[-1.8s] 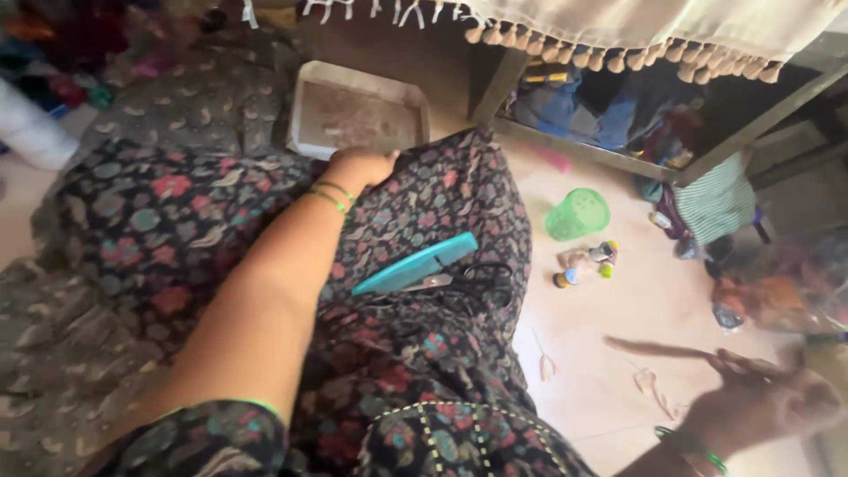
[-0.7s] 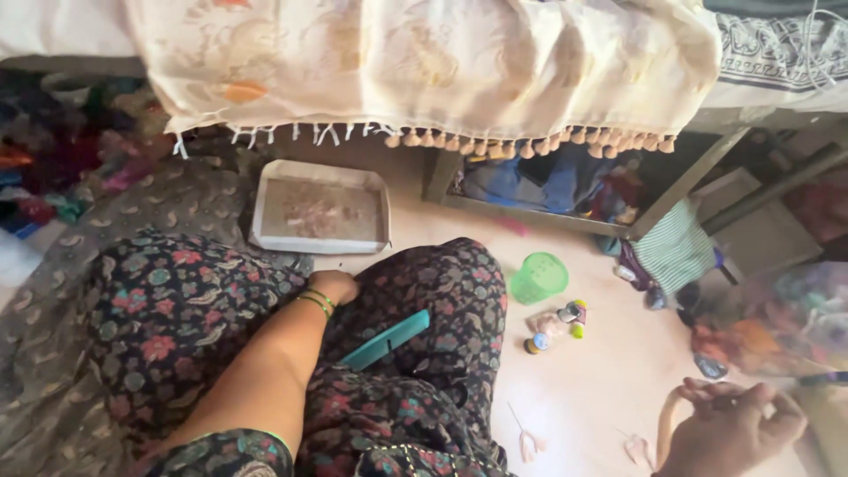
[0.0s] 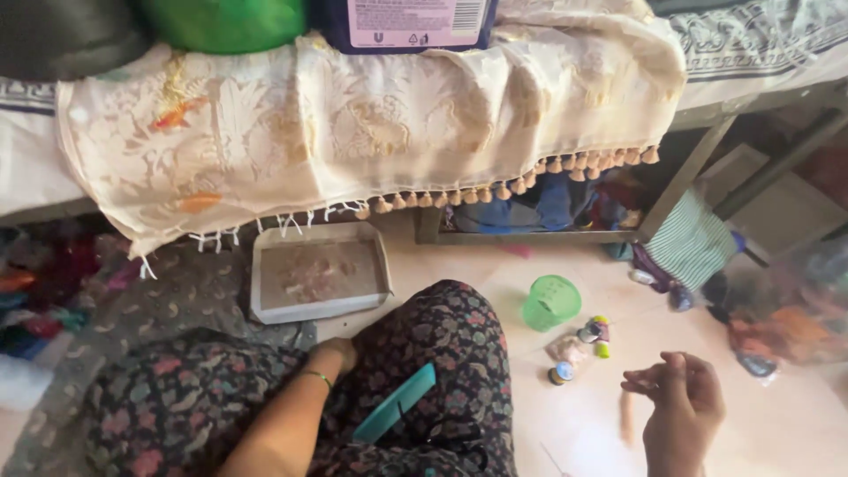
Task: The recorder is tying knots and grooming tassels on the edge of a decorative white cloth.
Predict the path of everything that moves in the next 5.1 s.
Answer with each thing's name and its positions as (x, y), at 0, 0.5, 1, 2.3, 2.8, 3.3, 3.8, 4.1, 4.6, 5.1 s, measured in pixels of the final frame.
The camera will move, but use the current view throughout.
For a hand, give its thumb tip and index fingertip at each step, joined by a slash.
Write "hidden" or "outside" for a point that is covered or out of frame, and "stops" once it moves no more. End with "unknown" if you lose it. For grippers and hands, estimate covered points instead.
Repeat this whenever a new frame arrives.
pinkish-beige thread bundle: (627, 408) (527, 358) (539, 367) (514, 349) (344, 316) (384, 302) (371, 307) (420, 284) (359, 326) (397, 316)
grey rectangular tray: (321, 272) (321, 272) (321, 272) (321, 272) (321, 272) (317, 301) (285, 289) stops
left hand: (355, 347)/(347, 352) (374, 358)/(363, 367) (424, 328)/(429, 325) (377, 344)/(373, 328) (348, 367)/(335, 355) (352, 367)/(342, 363) (361, 339)/(357, 343) (336, 335)/(335, 339) (375, 351)/(360, 313) (367, 346)/(363, 352)
right hand: (675, 361)/(667, 357) (554, 315)/(548, 315) (581, 337)/(577, 335) (512, 302)/(509, 303) (362, 293)/(362, 288) (385, 281)/(386, 279) (395, 274)/(395, 272) (483, 251)/(482, 253) (356, 328)/(351, 325) (452, 262)/(445, 265)

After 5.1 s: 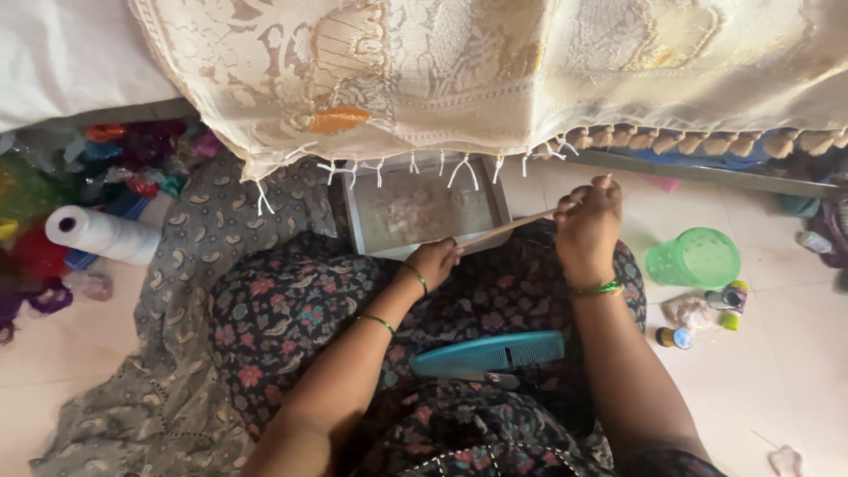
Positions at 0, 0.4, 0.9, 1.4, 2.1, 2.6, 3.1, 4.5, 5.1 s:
pinkish-beige thread bundle: (507, 228) (537, 223) (532, 225) (523, 221) (490, 232) (523, 227) (525, 236) hidden hidden
cream embroidered cloth with tassels: (490, 73) (490, 73) (490, 73) (550, 15) (497, 40) (507, 61) (483, 67) stops
left hand: (461, 251)/(454, 255) (453, 259)/(441, 262) (452, 266)/(444, 266) (255, 144)/(278, 111) (518, 164)/(508, 146) (499, 186)/(486, 151) (504, 198)/(501, 168) (508, 206)/(509, 212) (508, 207)/(511, 212)
right hand: (608, 178)/(595, 179) (594, 177)/(583, 182) (587, 180)/(577, 182) (542, 189)/(542, 178) (493, 214)/(489, 210) (522, 212)/(528, 202) (551, 202)/(540, 179) (546, 182)/(538, 175) (538, 185)/(543, 178)

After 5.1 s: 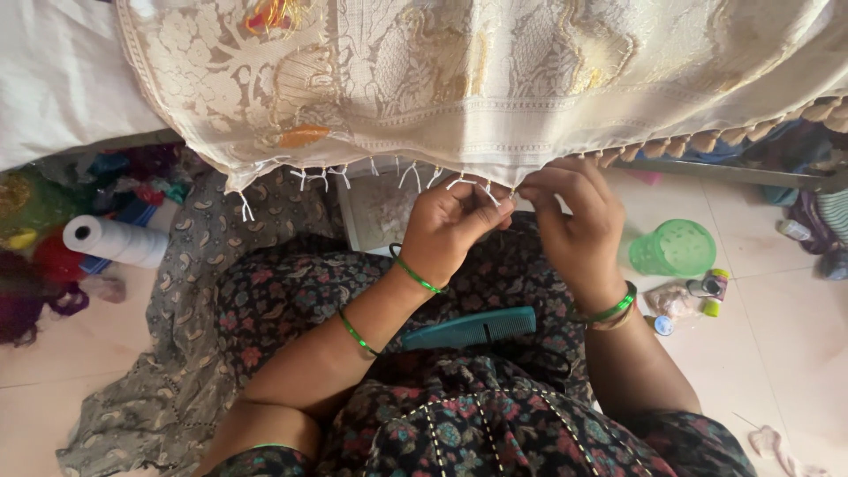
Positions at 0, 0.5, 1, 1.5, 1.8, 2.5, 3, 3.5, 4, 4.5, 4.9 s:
pinkish-beige thread bundle: hidden (537, 200) (481, 244) (478, 240) (486, 232) (487, 237) hidden hidden hidden hidden hidden
cream embroidered cloth with tassels: (477, 82) (506, 55) (494, 71) (500, 72) (492, 81) (484, 90) (485, 95) (480, 91) (491, 95) (501, 89) (514, 80)
left hand: (503, 208)/(506, 212) (506, 204)/(505, 175) (511, 187)/(535, 200) (520, 182)/(531, 194) (520, 171)/(527, 193) (507, 174)/(530, 179) (495, 201)/(514, 203) (513, 203)/(503, 199) (525, 215)/(523, 202) (536, 214)/(533, 203) (538, 227)/(534, 214)
right hand: (531, 186)/(535, 179) (547, 193)/(545, 189) (554, 186)/(560, 179) (547, 179)/(563, 179) (552, 168)/(561, 180) (570, 164)/(589, 164) (573, 171)/(597, 170) (557, 188)/(577, 188) (581, 208)/(606, 211) (565, 231)/(571, 243) (610, 194)/(618, 194)

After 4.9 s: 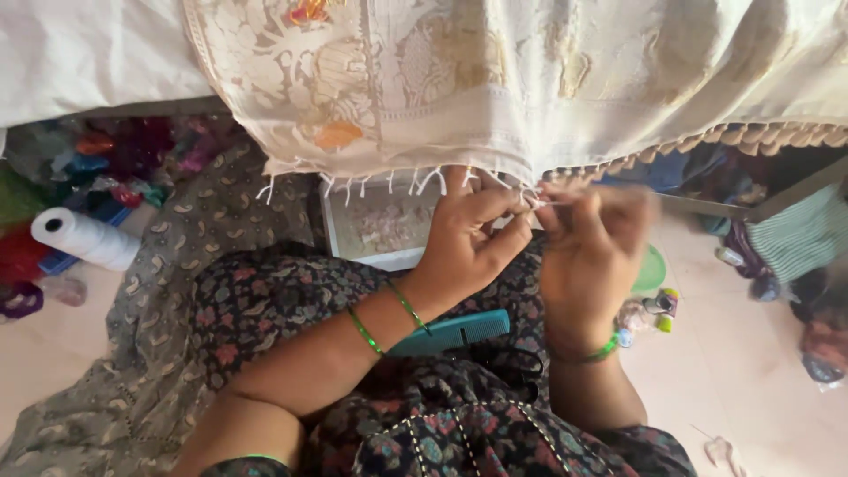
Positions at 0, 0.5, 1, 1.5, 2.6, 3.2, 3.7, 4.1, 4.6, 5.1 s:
pinkish-beige thread bundle: hidden (516, 206) (518, 220) (527, 202) (510, 200) (575, 150) (610, 150) (573, 232) (473, 242) (458, 229)
cream embroidered cloth with tassels: (510, 86) (503, 76) (496, 83) (500, 76) (498, 92) (492, 99) (488, 95) (489, 103) (497, 99) (482, 91)
left hand: (527, 224)/(524, 211) (501, 214)/(489, 200) (526, 204)/(532, 215) (524, 176)/(531, 188) (506, 183)/(520, 190) (492, 187)/(497, 208) (482, 188)/(494, 197) (471, 204)/(481, 194) (486, 190)/(497, 201) (443, 192)/(429, 161)
right hand: (593, 195)/(599, 195) (584, 189)/(607, 194) (558, 192)/(580, 190) (557, 196)/(567, 210) (535, 172)/(556, 168) (721, 82)/(748, 94) (793, 99)/(755, 97) (733, 229)/(723, 241) (495, 283)/(480, 269) (492, 174)/(487, 179)

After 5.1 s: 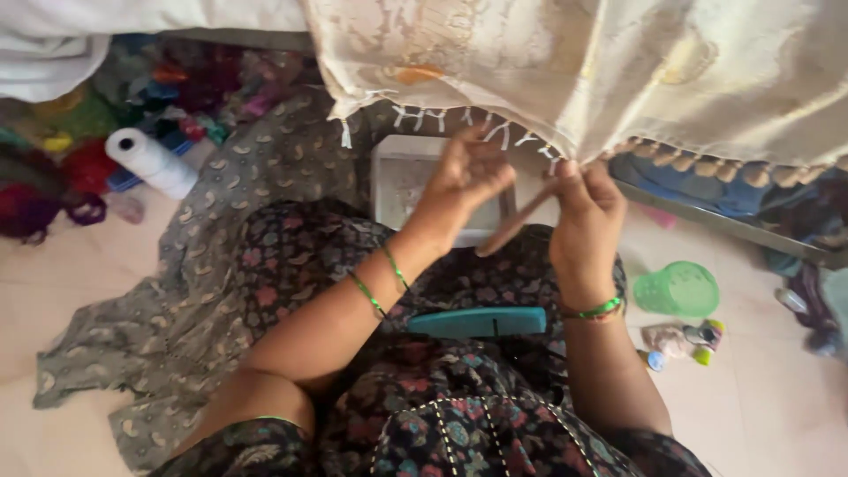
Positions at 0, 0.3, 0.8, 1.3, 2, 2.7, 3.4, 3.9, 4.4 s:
pinkish-beige thread bundle: (519, 219) (549, 194) (544, 200) (559, 180) (549, 197) (542, 207) (546, 212) (548, 197) (536, 228)
cream embroidered cloth with tassels: (576, 77) (560, 74) (543, 73) (547, 77) (567, 88) (577, 89) (587, 89) stops
left hand: (511, 178)/(501, 144) (345, 108)/(359, 96) (324, 112)/(374, 104) (402, 122)/(404, 119) (460, 129)/(461, 123) (459, 125)/(494, 114) (458, 124)/(488, 112) (455, 122)/(484, 115) (544, 190)/(551, 180)
right hand: (567, 167)/(561, 172) (580, 160)/(581, 165) (588, 155)/(592, 160) (583, 155)/(590, 163) (575, 163)/(581, 174) (570, 164)/(571, 170) (571, 163)/(569, 169) (572, 163)/(570, 167) (577, 193)/(553, 201)

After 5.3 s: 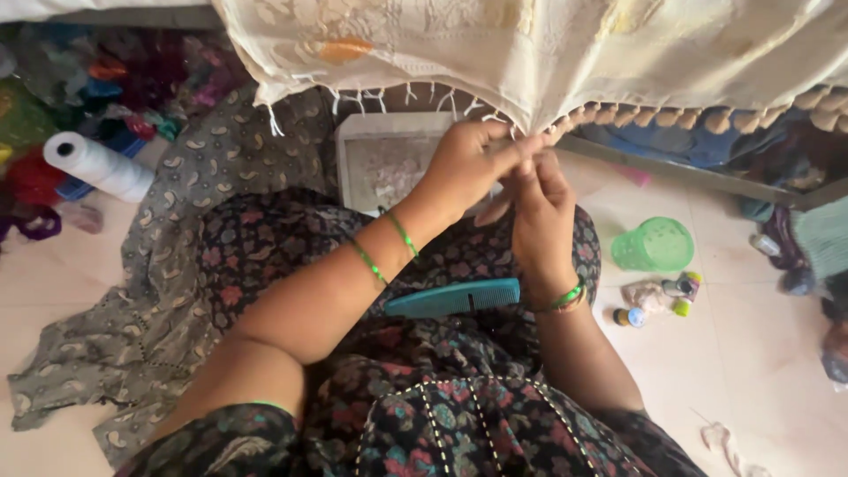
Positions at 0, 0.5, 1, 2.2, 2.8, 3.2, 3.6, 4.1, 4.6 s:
pinkish-beige thread bundle: (501, 201) (497, 167) hidden (480, 166) (500, 150) (493, 188) (512, 191) (513, 177) (510, 177)
turquoise comb: (453, 298) (456, 303) (490, 249) (564, 199) (429, 264) stops
cream embroidered cloth with tassels: (530, 56) hidden hidden (545, 31) (548, 9) (540, 24) (520, 26) (521, 32) (525, 34)
right hand: (527, 161)/(509, 165) (450, 314)/(448, 299) (502, 258)/(467, 234) (574, 201)/(549, 180) (508, 126)/(501, 127) (533, 154)/(507, 168) (544, 172)/(496, 182) (528, 178)/(504, 190) (518, 176)/(496, 190)

